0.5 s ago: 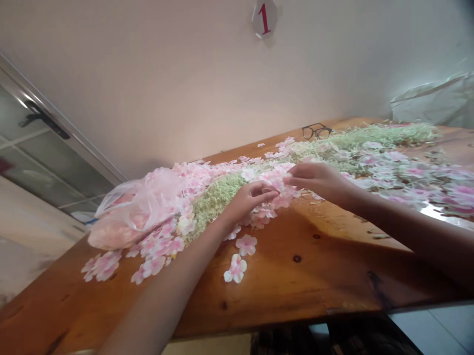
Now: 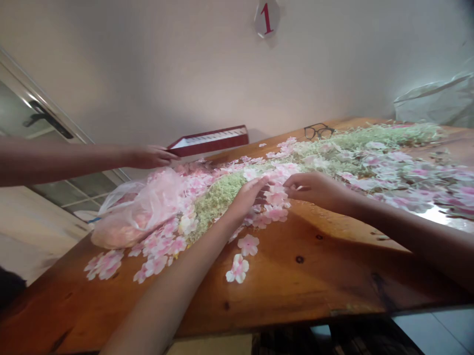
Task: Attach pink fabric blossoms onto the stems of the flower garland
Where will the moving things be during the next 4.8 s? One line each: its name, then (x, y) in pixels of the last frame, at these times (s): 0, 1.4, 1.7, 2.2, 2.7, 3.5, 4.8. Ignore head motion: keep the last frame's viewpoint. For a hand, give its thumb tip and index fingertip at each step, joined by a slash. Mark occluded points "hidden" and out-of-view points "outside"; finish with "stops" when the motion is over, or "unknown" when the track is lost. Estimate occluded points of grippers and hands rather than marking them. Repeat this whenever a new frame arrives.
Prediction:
stem sprig with pink blossoms: (281, 191) (285, 186) (286, 185) (286, 186) (284, 189) (283, 185) (286, 143)
left hand: (268, 179)/(275, 185) (276, 183)/(278, 181) (279, 185)/(280, 184) (278, 185)/(279, 187) (278, 186)/(279, 188) (282, 187)/(282, 192) (260, 181)/(270, 187)
right hand: (283, 193)/(285, 197) (288, 179)/(292, 184) (285, 181)/(290, 187) (285, 183)/(290, 186) (286, 184)/(291, 187) (285, 186)/(290, 190) (284, 152)/(281, 144)

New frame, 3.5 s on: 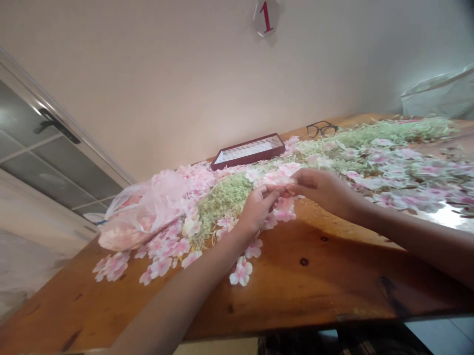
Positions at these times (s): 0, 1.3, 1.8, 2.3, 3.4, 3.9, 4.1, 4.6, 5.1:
stem sprig with pink blossoms: (285, 186) (289, 142) hidden hidden hidden hidden hidden hidden hidden
left hand: (285, 188)/(285, 193) (263, 182)/(272, 188) (281, 188)/(286, 193) (277, 186)/(282, 192) (269, 183)/(276, 189) (293, 214)/(298, 216) (290, 198)/(296, 201) (289, 221)/(297, 214) (279, 199)/(280, 201)
right hand: (288, 187)/(293, 191) (286, 151)/(283, 143) unknown

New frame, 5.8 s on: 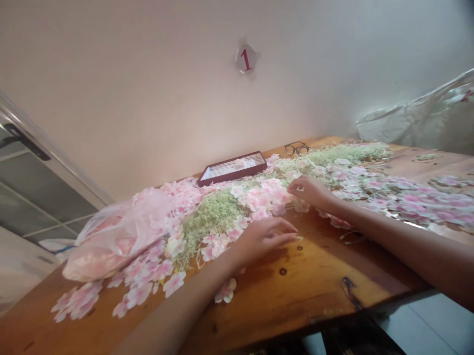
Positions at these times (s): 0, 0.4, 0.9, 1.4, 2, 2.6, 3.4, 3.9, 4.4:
thin green plastic stem: (297, 238) (291, 249) stops
pink fabric blossom: hidden (280, 199) (269, 200) (268, 209) (258, 208) (268, 207) (263, 208) stops
left hand: (295, 237)/(298, 236) (292, 232)/(294, 233) (266, 206)/(261, 195) (268, 208)/(263, 209) (260, 203)/(258, 205) (268, 205)/(267, 208) (264, 205)/(260, 207) stops
right hand: (291, 191)/(290, 194) (285, 191)/(287, 194) (275, 196)/(276, 200) (273, 203)/(275, 206) (277, 190)/(277, 197) (273, 200)/(274, 202) (292, 192)/(294, 195) (310, 186)/(310, 189) (318, 187)/(312, 191)

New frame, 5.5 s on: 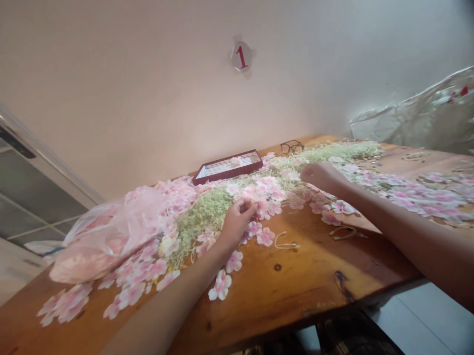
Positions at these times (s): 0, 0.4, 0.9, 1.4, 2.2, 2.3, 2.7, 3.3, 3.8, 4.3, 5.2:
stem sprig with pink blossoms: hidden (292, 184) (281, 196) (274, 202) (271, 209) (271, 209) (267, 207) (274, 204) (278, 203) (271, 203) (272, 205)
left hand: (261, 203)/(256, 208) (261, 204)/(255, 209) (259, 204)/(255, 208) (262, 206)/(259, 211) (264, 206)/(265, 207) (262, 206)/(263, 205) (266, 209)/(267, 208) (268, 208)/(269, 209) (280, 224)/(284, 228) (263, 205)/(265, 207) (266, 206)/(267, 210)
right hand: (306, 178)/(304, 181) (289, 180)/(293, 180) (276, 196)/(277, 197) (277, 208)/(276, 209) (274, 208)/(274, 210) (273, 204)/(271, 207) (265, 208)/(260, 198) (272, 193)/(277, 194) (272, 194)/(276, 194) (269, 200)/(273, 197) (271, 201)/(274, 200)

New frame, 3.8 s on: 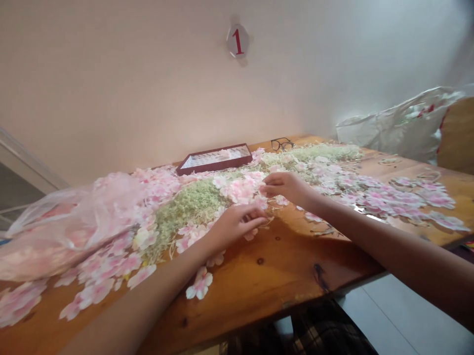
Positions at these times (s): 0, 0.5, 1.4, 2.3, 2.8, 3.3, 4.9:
stem sprig with pink blossoms: (265, 198) (258, 197) (259, 200) (257, 201) (253, 203) (258, 217) (258, 213)
left hand: (265, 219)/(269, 223) (250, 199)/(252, 202) (253, 201)/(253, 204) (253, 202)/(252, 208) (248, 196)/(252, 201) (177, 179)/(180, 181) (170, 181)/(172, 186)
right hand: (260, 189)/(264, 189) (256, 194)/(260, 191) (258, 196)/(261, 195) (257, 200)/(261, 204) (256, 195)/(258, 200) (260, 223)/(260, 220) (257, 218)/(258, 218)

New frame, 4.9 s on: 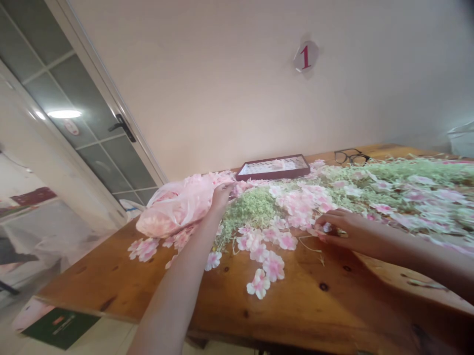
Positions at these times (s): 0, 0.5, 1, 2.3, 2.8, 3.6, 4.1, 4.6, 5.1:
stem sprig with pink blossoms: (321, 230) (321, 230) (321, 231) (323, 218) (337, 218) (338, 222) (332, 221) (334, 225) (332, 225)
pink fabric blossom: hidden hidden hidden (258, 186) (305, 208) (316, 222) (314, 214) stops
left hand: (236, 184)/(236, 187) (238, 190)/(235, 190) (226, 193)/(225, 194) (266, 184)/(263, 186) (313, 207)/(313, 208) (308, 200)/(325, 209) (315, 211)/(313, 202) (316, 210)/(319, 200) (317, 212)/(314, 214)
right hand: (320, 235)/(319, 235) (320, 234)/(320, 236) (320, 234)/(320, 235) (323, 220)/(315, 203) (332, 202)/(332, 206) (328, 206)/(323, 206) (330, 205)/(319, 199) (319, 212)/(329, 227) (321, 211)/(331, 223)

